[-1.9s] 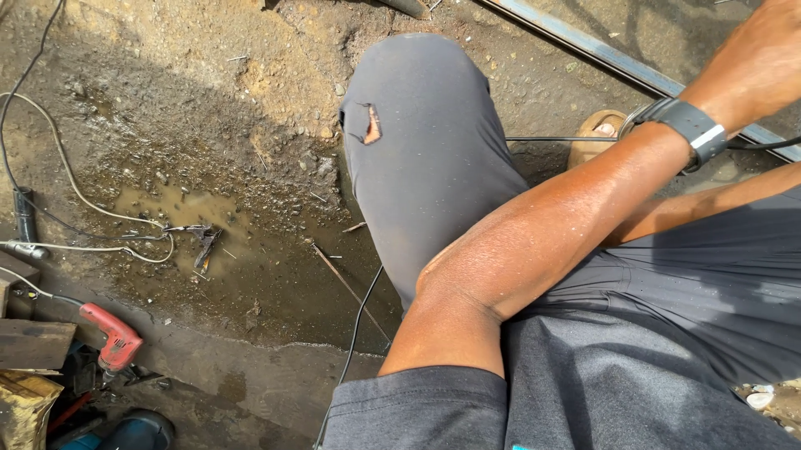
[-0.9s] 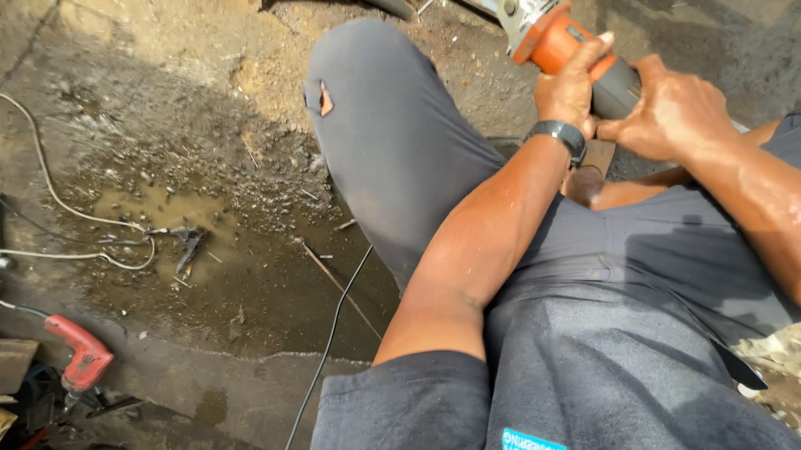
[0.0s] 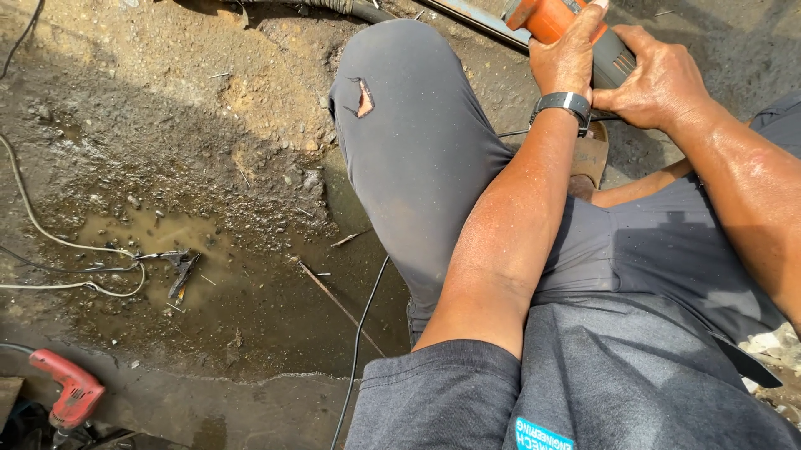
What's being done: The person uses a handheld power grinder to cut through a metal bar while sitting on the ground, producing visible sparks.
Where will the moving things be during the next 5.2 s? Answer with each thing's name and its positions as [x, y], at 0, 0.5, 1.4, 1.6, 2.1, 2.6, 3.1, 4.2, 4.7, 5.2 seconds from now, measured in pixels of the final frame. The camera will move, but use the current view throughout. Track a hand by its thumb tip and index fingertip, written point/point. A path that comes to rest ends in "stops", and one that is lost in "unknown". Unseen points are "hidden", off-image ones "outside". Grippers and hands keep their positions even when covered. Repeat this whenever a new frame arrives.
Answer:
orange and grey angle grinder: [576, 30] [581, 31] [591, 38] [586, 37] [574, 36] [588, 48] [588, 47] [597, 31] [609, 33] [609, 28]
left hand: [595, 13]/[541, 20] [604, 18]/[555, 19] [618, 27]/[586, 22] [610, 28]/[581, 16] [602, 26]/[561, 30] [620, 30]/[583, 40] [616, 44]/[606, 43] [627, 28]/[610, 20] [640, 32]/[625, 17] [641, 25]/[631, 19]
right hand: [585, 96]/[610, 25] [593, 99]/[620, 24] [596, 108]/[625, 36] [594, 104]/[623, 40] [583, 103]/[610, 45] [591, 113]/[597, 75] [610, 106]/[626, 65] [608, 81]/[634, 10] [618, 88]/[642, 2] [614, 77]/outside

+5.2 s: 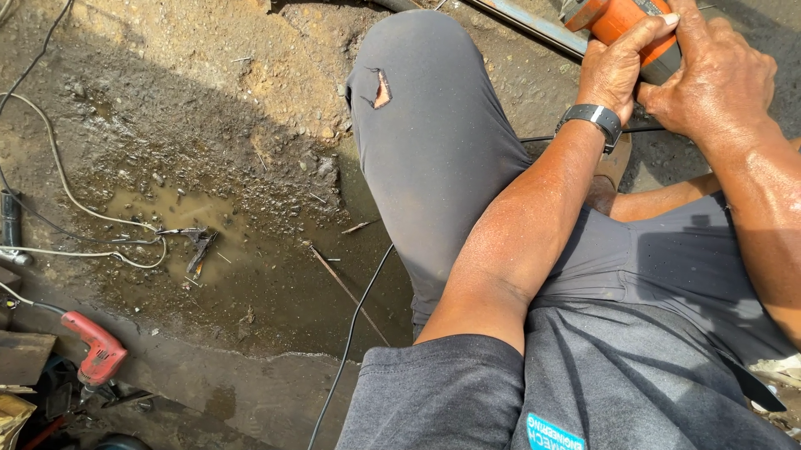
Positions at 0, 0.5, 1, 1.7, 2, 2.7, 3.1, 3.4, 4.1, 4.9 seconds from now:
left hand: [668, 25]/[660, 17] [671, 22]/[661, 20] [669, 27]/[662, 17] [663, 29]/[653, 16] [662, 29]/[659, 17] [661, 30]/[653, 14] [655, 26]/[644, 15] [653, 27]/[645, 16] [649, 26]/[639, 15] [655, 26]/[648, 17]
right hand: [636, 78]/outside [634, 75]/outside [631, 75]/outside [628, 75]/outside [630, 82]/outside [627, 81]/outside [621, 79]/outside stops

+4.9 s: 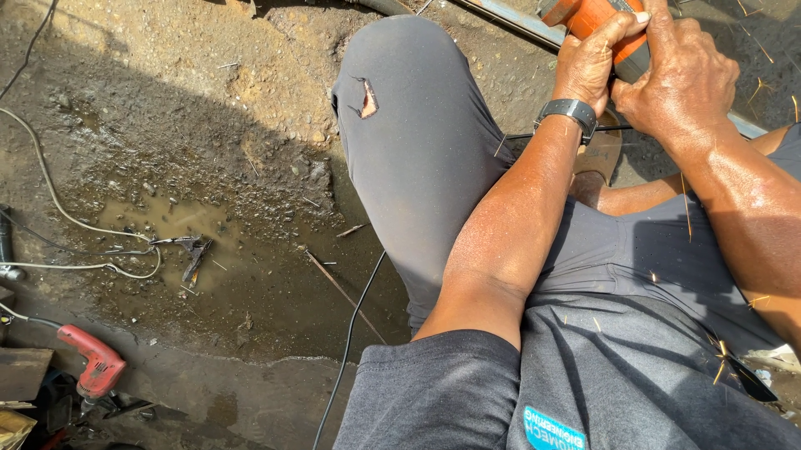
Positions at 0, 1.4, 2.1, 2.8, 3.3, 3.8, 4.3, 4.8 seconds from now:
left hand: [640, 22]/[633, 13] [630, 24]/[620, 12] [631, 24]/[621, 2] [633, 26]/[625, 9] [639, 31]/[631, 13] [641, 31]/[630, 12] [637, 33]/[624, 22] [635, 22]/[615, 12]
right hand: [607, 73]/outside [608, 83]/outside [607, 79]/[641, 0] [610, 78]/[645, 3] [612, 82]/[653, 5] [615, 86]/[655, 7] [612, 94]/[642, 12] [609, 86]/[643, 3]

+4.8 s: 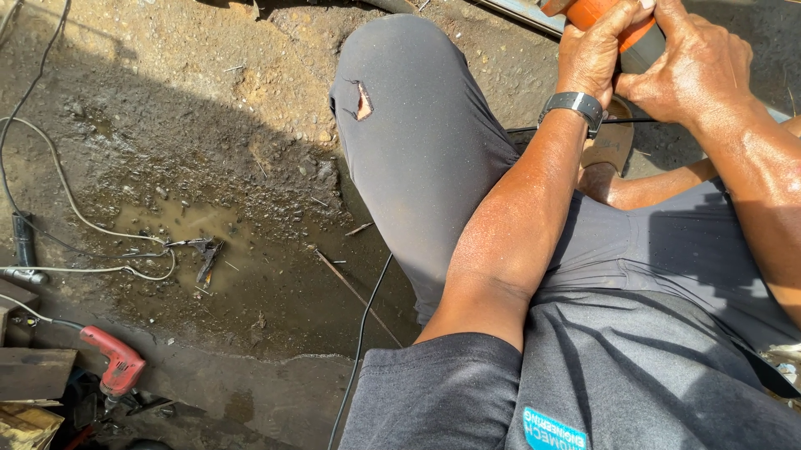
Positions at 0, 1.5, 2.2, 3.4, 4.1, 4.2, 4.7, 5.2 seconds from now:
orange and grey angle grinder: [615, 13] [627, 18] [633, 19] [634, 19] [641, 18] [625, 19] stops
left hand: [642, 7]/outside [659, 16]/[654, 10] [661, 17]/outside [663, 16]/[647, 7] [667, 18]/[653, 10] [651, 19]/[637, 3] [651, 12]/[637, 3] [654, 12]/[638, 4]
right hand: [616, 74]/outside [629, 83]/outside [640, 83]/outside [632, 83]/outside [635, 83]/outside [632, 86]/[665, 2] [622, 81]/outside [632, 82]/outside

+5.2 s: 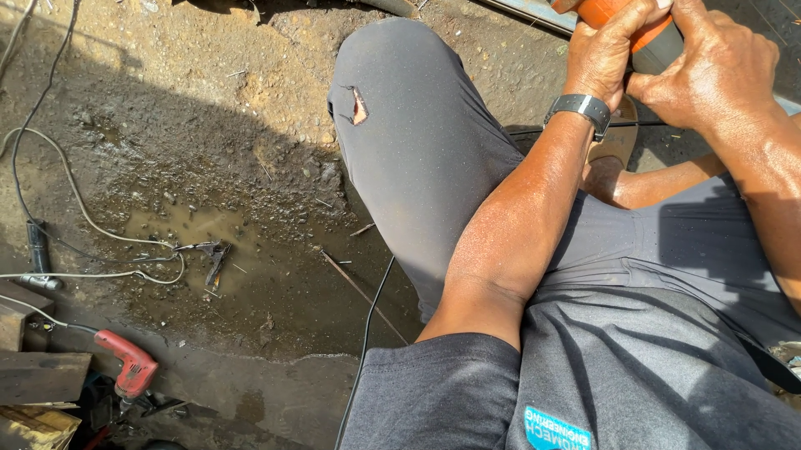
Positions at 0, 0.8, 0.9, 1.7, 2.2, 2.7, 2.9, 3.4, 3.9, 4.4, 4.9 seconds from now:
left hand: [656, 7]/outside [663, 7]/[647, 5] [663, 10]/[648, 1] [670, 11]/[656, 6] [673, 9]/[660, 2] [664, 16]/[662, 5] [659, 16]/outside [652, 6]/outside [656, 1]/outside [658, 2]/[643, 0] [654, 4]/outside

